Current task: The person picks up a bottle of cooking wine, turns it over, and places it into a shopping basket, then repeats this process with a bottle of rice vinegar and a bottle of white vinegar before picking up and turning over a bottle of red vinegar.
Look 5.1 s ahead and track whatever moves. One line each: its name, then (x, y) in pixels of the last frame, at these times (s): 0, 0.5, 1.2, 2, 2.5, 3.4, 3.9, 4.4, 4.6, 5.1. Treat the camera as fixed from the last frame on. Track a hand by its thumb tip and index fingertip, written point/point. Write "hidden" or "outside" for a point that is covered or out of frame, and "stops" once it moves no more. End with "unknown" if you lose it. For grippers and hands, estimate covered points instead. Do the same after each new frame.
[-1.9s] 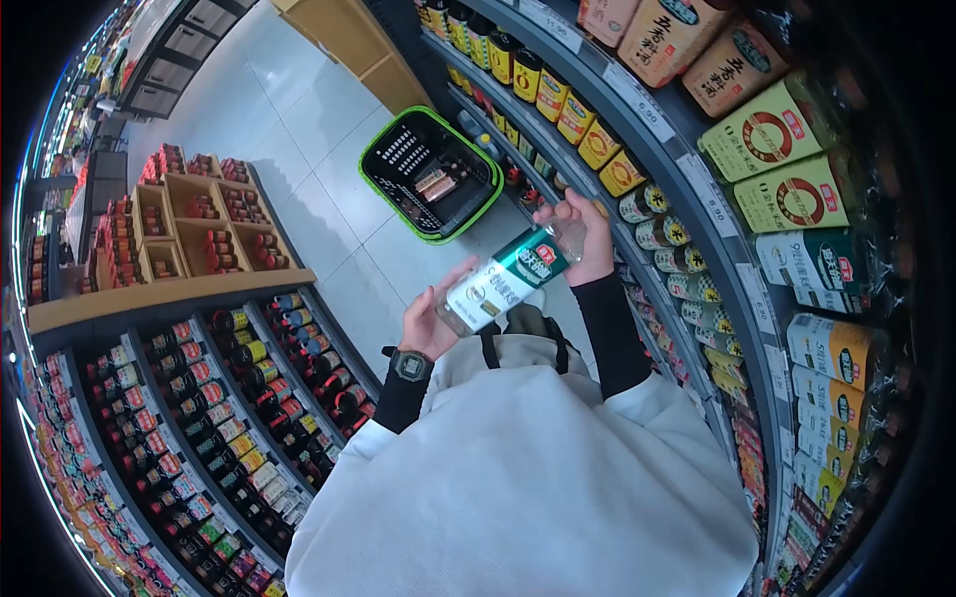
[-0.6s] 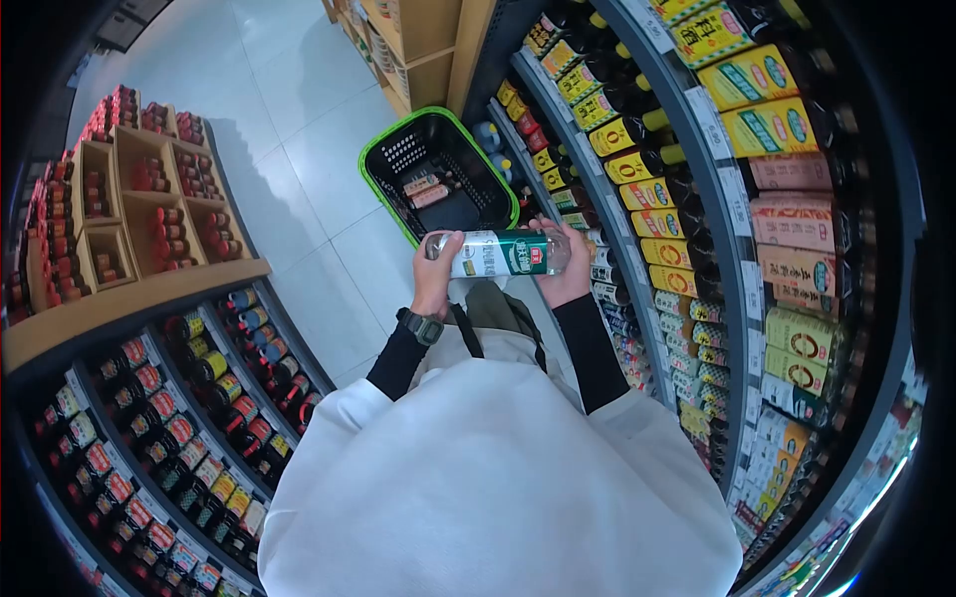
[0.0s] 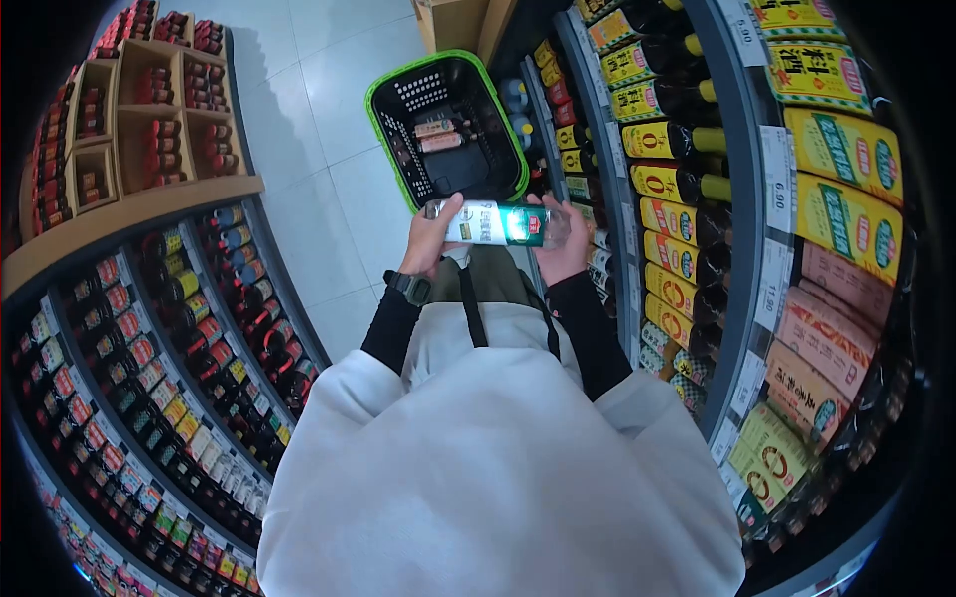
clear bottle with green and white label: (497, 224) (487, 199) (455, 173) (455, 165) (449, 161) stops
left hand: (458, 197)/(463, 205) (442, 177)/(455, 184) (426, 187)/(408, 182) (445, 167)/(442, 162) (448, 156)/(448, 154) (456, 156)/(457, 155) (429, 193)/(426, 208) (457, 248)/(438, 268) (502, 274)/(472, 283) (455, 270)/(433, 277)
right hand: (569, 202)/(547, 198) (554, 183)/(528, 185) (501, 170)/(491, 174) (482, 153)/(477, 161) (473, 149)/(468, 157) (481, 150)/(477, 157) (487, 195)/(480, 198) (470, 259)/(463, 259) (494, 269)/(485, 265) (539, 379)/(536, 371)

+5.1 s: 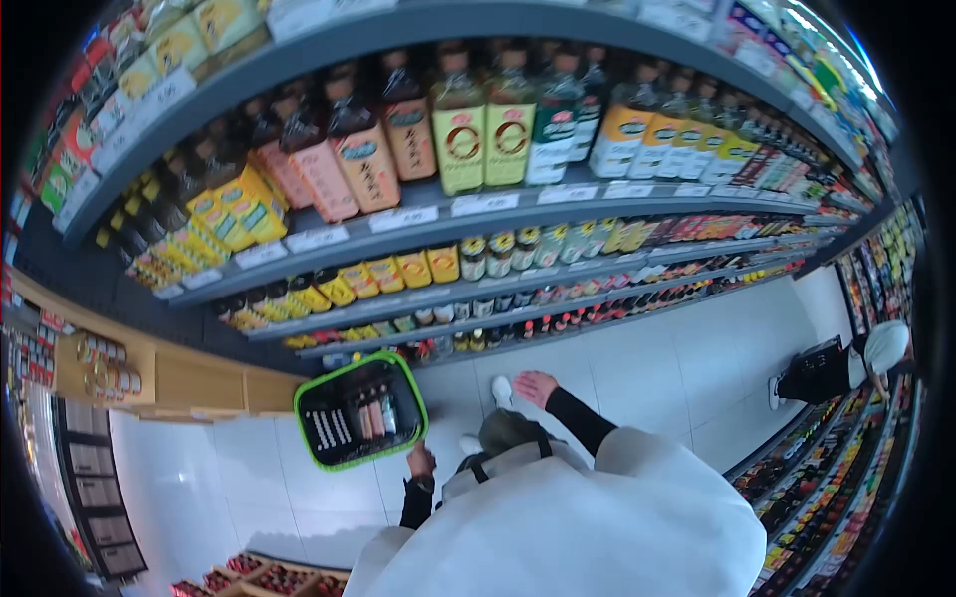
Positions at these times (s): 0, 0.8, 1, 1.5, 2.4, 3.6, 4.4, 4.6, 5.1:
rice vinegar bottle with yellow and white label: (689, 137) (689, 137) (689, 137) (689, 137) (689, 137) (698, 153) (723, 198) (745, 225) (726, 223)
left hand: (418, 437)/(419, 454) (524, 402)/(519, 411) (571, 375)/(565, 389) (613, 336)/(613, 352) (686, 264)/(683, 277) (699, 176)/(689, 152) (723, 196)/(716, 163) (727, 209)/(721, 180) (740, 279)/(726, 250)
right hand: (526, 372)/(520, 374) (654, 308)/(646, 309) (680, 270)/(671, 274) (707, 198)/(697, 198) (724, 103)/(722, 94) (722, 136)/(727, 138) (746, 220)/(756, 223) (783, 246)/(790, 248) (733, 156)/(731, 174)

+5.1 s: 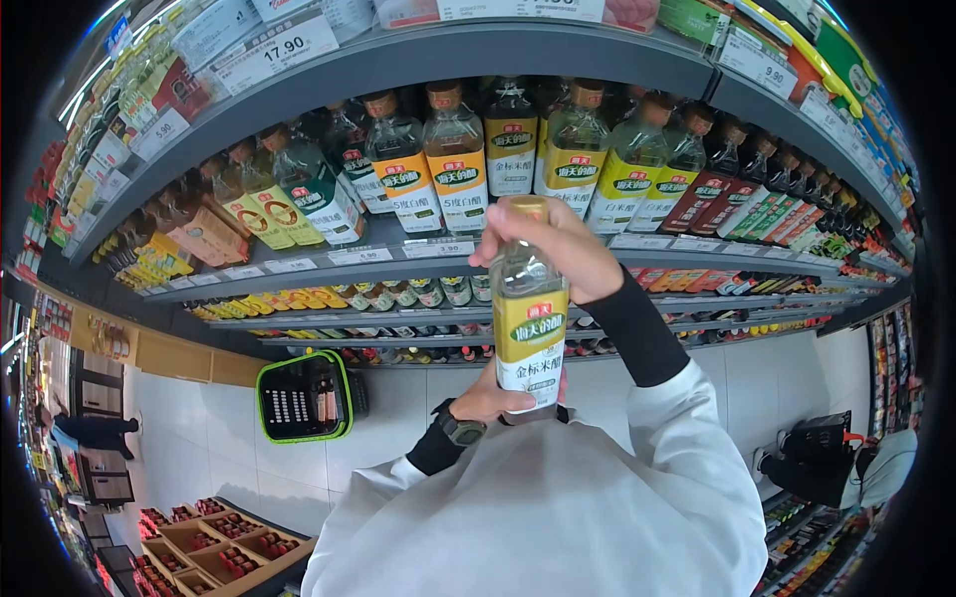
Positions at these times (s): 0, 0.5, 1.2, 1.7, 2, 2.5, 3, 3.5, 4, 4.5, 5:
rice vinegar bottle with yellow and white label: (529, 315) (526, 327) (533, 323) (532, 327) (527, 328) (528, 327) (532, 326) (527, 332) stops
left hand: (534, 405)/(559, 346) (522, 398)/(555, 361) (548, 384)/(544, 351) (491, 352)/(570, 351) (488, 353)/(556, 358) (491, 352)/(561, 354) (526, 367)/(551, 351) (504, 366)/(563, 349) (508, 372)/(567, 351) (510, 389)/(573, 361) (504, 366)/(566, 354)
right hand: (493, 213)/(502, 243) (511, 219)/(501, 239) (520, 240)/(521, 254) (521, 226)/(531, 245) (514, 228)/(520, 248) (524, 224)/(523, 242) (515, 237)/(513, 251) (512, 239)/(513, 256) (518, 243)/(516, 258) (523, 251)/(516, 269) (522, 245)/(514, 256)

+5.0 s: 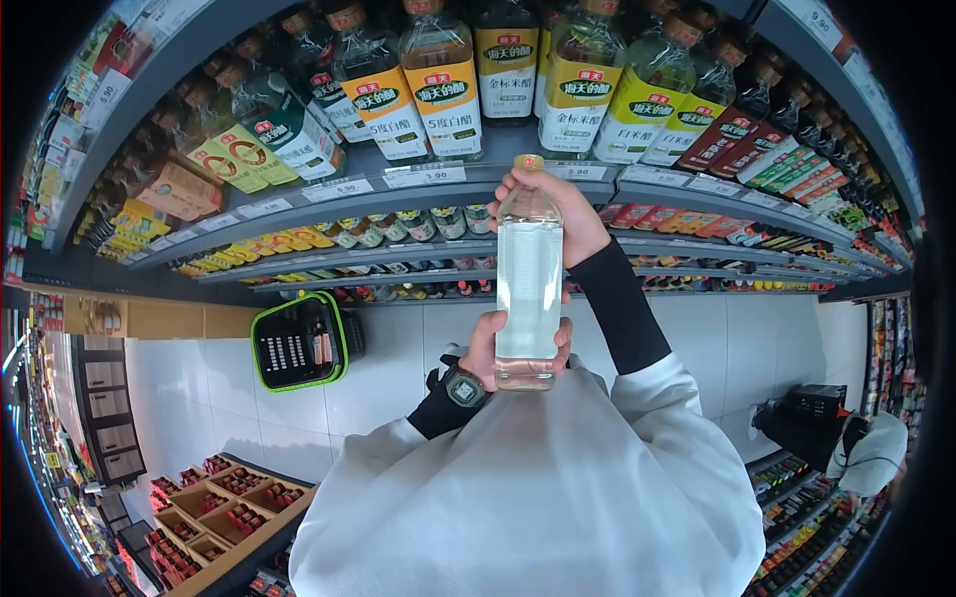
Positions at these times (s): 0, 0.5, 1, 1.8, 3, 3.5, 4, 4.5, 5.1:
left hand: (499, 311)/(571, 298) (524, 314)/(564, 312) (498, 290)/(564, 304) (501, 288)/(563, 303) (510, 279)/(561, 293) (502, 265)/(563, 285) (503, 283)/(558, 297) stops
right hand: (520, 170)/(511, 183) (533, 178)/(525, 194) (533, 183)/(525, 199) (532, 184)/(525, 199) (535, 175)/(523, 193) (531, 169)/(515, 190) (533, 177)/(519, 197) stops

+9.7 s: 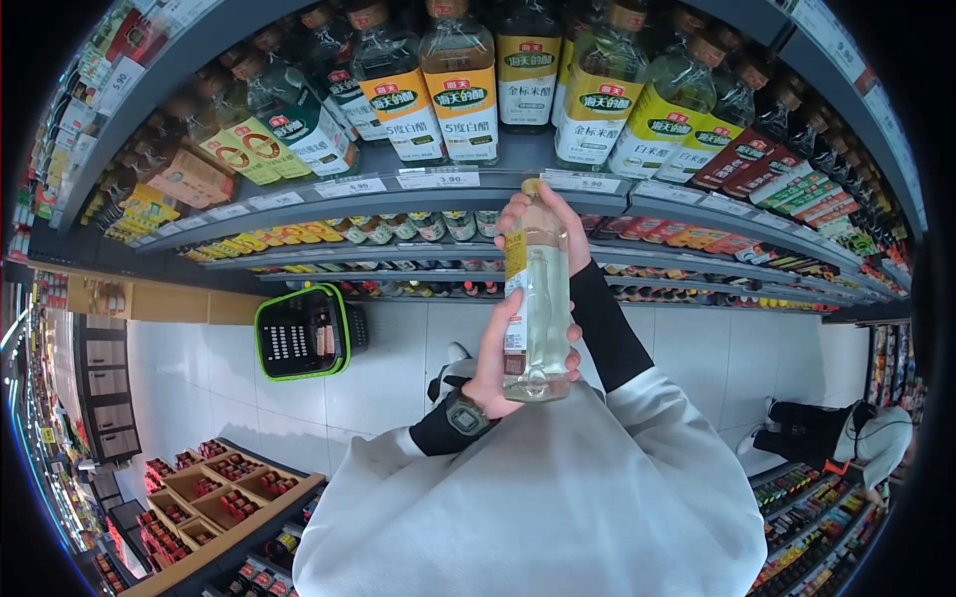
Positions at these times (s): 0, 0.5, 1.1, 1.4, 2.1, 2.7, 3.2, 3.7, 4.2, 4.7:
left hand: (515, 289)/(574, 305) (513, 291)/(574, 305) (513, 290)/(573, 306) (514, 291)/(573, 306) (516, 291)/(571, 305) (514, 292)/(574, 305) (516, 297)/(570, 307) (510, 283)/(577, 302) (504, 267)/(585, 288) (502, 272)/(581, 292)

